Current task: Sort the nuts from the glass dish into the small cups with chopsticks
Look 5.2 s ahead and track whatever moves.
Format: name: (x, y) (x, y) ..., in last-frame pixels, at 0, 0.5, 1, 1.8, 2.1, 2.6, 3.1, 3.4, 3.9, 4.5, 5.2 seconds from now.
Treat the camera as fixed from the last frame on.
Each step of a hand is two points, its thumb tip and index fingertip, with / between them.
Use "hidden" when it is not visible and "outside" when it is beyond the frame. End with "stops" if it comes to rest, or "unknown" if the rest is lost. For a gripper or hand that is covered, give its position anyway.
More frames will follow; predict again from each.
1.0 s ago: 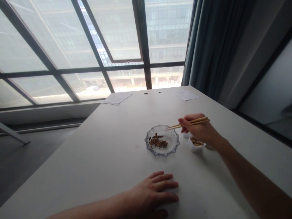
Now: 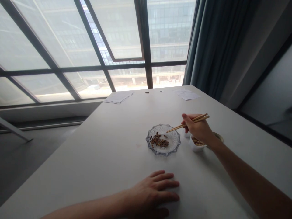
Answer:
pair of wooden chopsticks: (188, 123) (182, 129) (210, 114) (200, 117) (194, 136) (181, 141) (180, 142) (182, 142) (205, 137) (231, 133) (231, 133)
small dark seed: (165, 136) (166, 136) (183, 122) hidden hidden hidden hidden hidden hidden hidden hidden
small brown nut: hidden hidden hidden hidden hidden hidden hidden hidden (168, 133) (189, 121) hidden
left hand: (168, 218)/(180, 201) (168, 218)/(180, 201) (168, 218)/(180, 202) (174, 216)/(181, 203) (175, 210)/(180, 202) outside/(179, 201) (173, 218)/(180, 201) outside/(180, 201) (172, 217)/(181, 201) stops
right hand: (180, 114)/(182, 126) (174, 120)/(178, 131) (200, 101)/(200, 115) (189, 115)/(189, 121) (190, 131)/(184, 138) (178, 136)/(174, 142) (178, 133)/(173, 141) (182, 133)/(177, 141) (205, 129)/(196, 135) (231, 122)/(225, 129) (226, 125)/(224, 129)

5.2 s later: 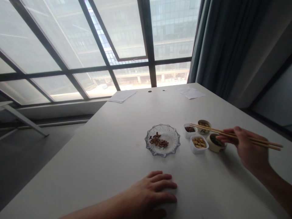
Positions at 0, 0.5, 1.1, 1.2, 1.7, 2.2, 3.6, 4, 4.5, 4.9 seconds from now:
pair of wooden chopsticks: (235, 136) (222, 137) (179, 139) (178, 141) (176, 147) (205, 148) (188, 145) (189, 146) (230, 137) (224, 137)
small brown nut: hidden hidden hidden hidden hidden hidden hidden (163, 143) (187, 122) (189, 126)
right hand: (229, 127)/(226, 132) (218, 128)/(211, 132) (174, 139)/(174, 146) (173, 141)/(172, 146) (173, 151)/(169, 151) (200, 147)/(194, 144) (186, 144)/(181, 149) (186, 142)/(180, 147) (228, 131)/(219, 132) (220, 131)/(214, 134)

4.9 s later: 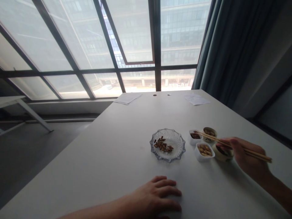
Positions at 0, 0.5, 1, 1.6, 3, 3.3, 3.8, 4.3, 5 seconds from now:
pair of wooden chopsticks: (232, 146) (233, 148) (198, 151) (211, 151) (217, 150) (197, 150) (203, 152) (247, 148) (238, 148)
small brown nut: hidden hidden hidden hidden hidden hidden (171, 144) (199, 131) hidden
left hand: outside/(181, 213) outside/(180, 212) outside/(181, 212) outside/(181, 212) outside/(182, 213) (173, 218)/(181, 213) (174, 218)/(181, 213) outside/(181, 213) (174, 217)/(181, 213)
right hand: (228, 140)/(221, 142) (228, 140)/(219, 143) (196, 147)/(190, 153) (210, 144)/(201, 147) (214, 143)/(204, 146) (195, 144)/(190, 150) (203, 143)/(195, 148) (243, 140)/(232, 139) (233, 141)/(221, 143)

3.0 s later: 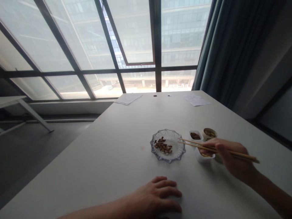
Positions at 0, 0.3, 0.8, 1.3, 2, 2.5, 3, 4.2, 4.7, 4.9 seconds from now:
pair of wooden chopsticks: (217, 150) (197, 150) (203, 152) (247, 149) (238, 149) (196, 150) (197, 152) (233, 145) (194, 149) (194, 148)
small brown nut: hidden hidden (172, 145) (200, 132) hidden hidden hidden hidden hidden hidden
left hand: outside/(182, 214) (174, 218)/(181, 213) outside/(181, 213) outside/(181, 214) (174, 218)/(182, 214) (173, 214)/(181, 214) (173, 214)/(183, 214) (173, 216)/(183, 215) (174, 214)/(180, 212) (173, 214)/(181, 213)
right hand: (214, 144)/(205, 147) (196, 145)/(190, 150) (203, 144)/(195, 149) (243, 140)/(232, 140) (233, 141)/(221, 143) (194, 146)/(190, 156) (196, 145)/(189, 154) (226, 138)/(217, 141) (192, 145)/(190, 156) (191, 141)/(187, 149)

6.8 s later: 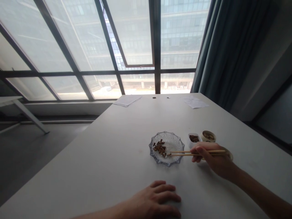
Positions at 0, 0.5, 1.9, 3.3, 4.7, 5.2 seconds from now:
pair of wooden chopsticks: (198, 153) (196, 154) (224, 160) (195, 157) (223, 147) (191, 154)
right hand: (195, 145)/(192, 156) (196, 145)/(191, 154) (226, 152)/(214, 154) (193, 148)/(189, 156) (220, 139)/(214, 142) (189, 146)/(185, 152)

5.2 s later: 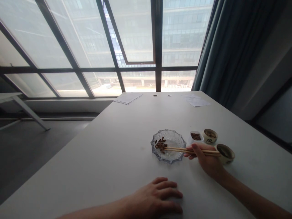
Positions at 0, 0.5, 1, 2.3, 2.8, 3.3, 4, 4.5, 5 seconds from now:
pair of wooden chopsticks: (193, 151) (216, 148) (242, 146) (179, 146) (209, 141) (243, 146) (188, 144) (187, 142) (228, 145)
small brown nut: (166, 148) (179, 139) (196, 133) hidden hidden hidden hidden hidden hidden
small brown nut: hidden hidden hidden (157, 143) (173, 131) hidden hidden hidden hidden
small dark seed: hidden hidden hidden hidden hidden hidden hidden (162, 141) (184, 134)
right hand: (191, 144)/(186, 150) (215, 139)/(208, 143) (239, 137)/(232, 140) (177, 145)/(172, 150) (207, 136)/(199, 138) (240, 139)/(234, 140) (185, 140)/(184, 148) (186, 136)/(182, 142) (225, 139)/(217, 141)

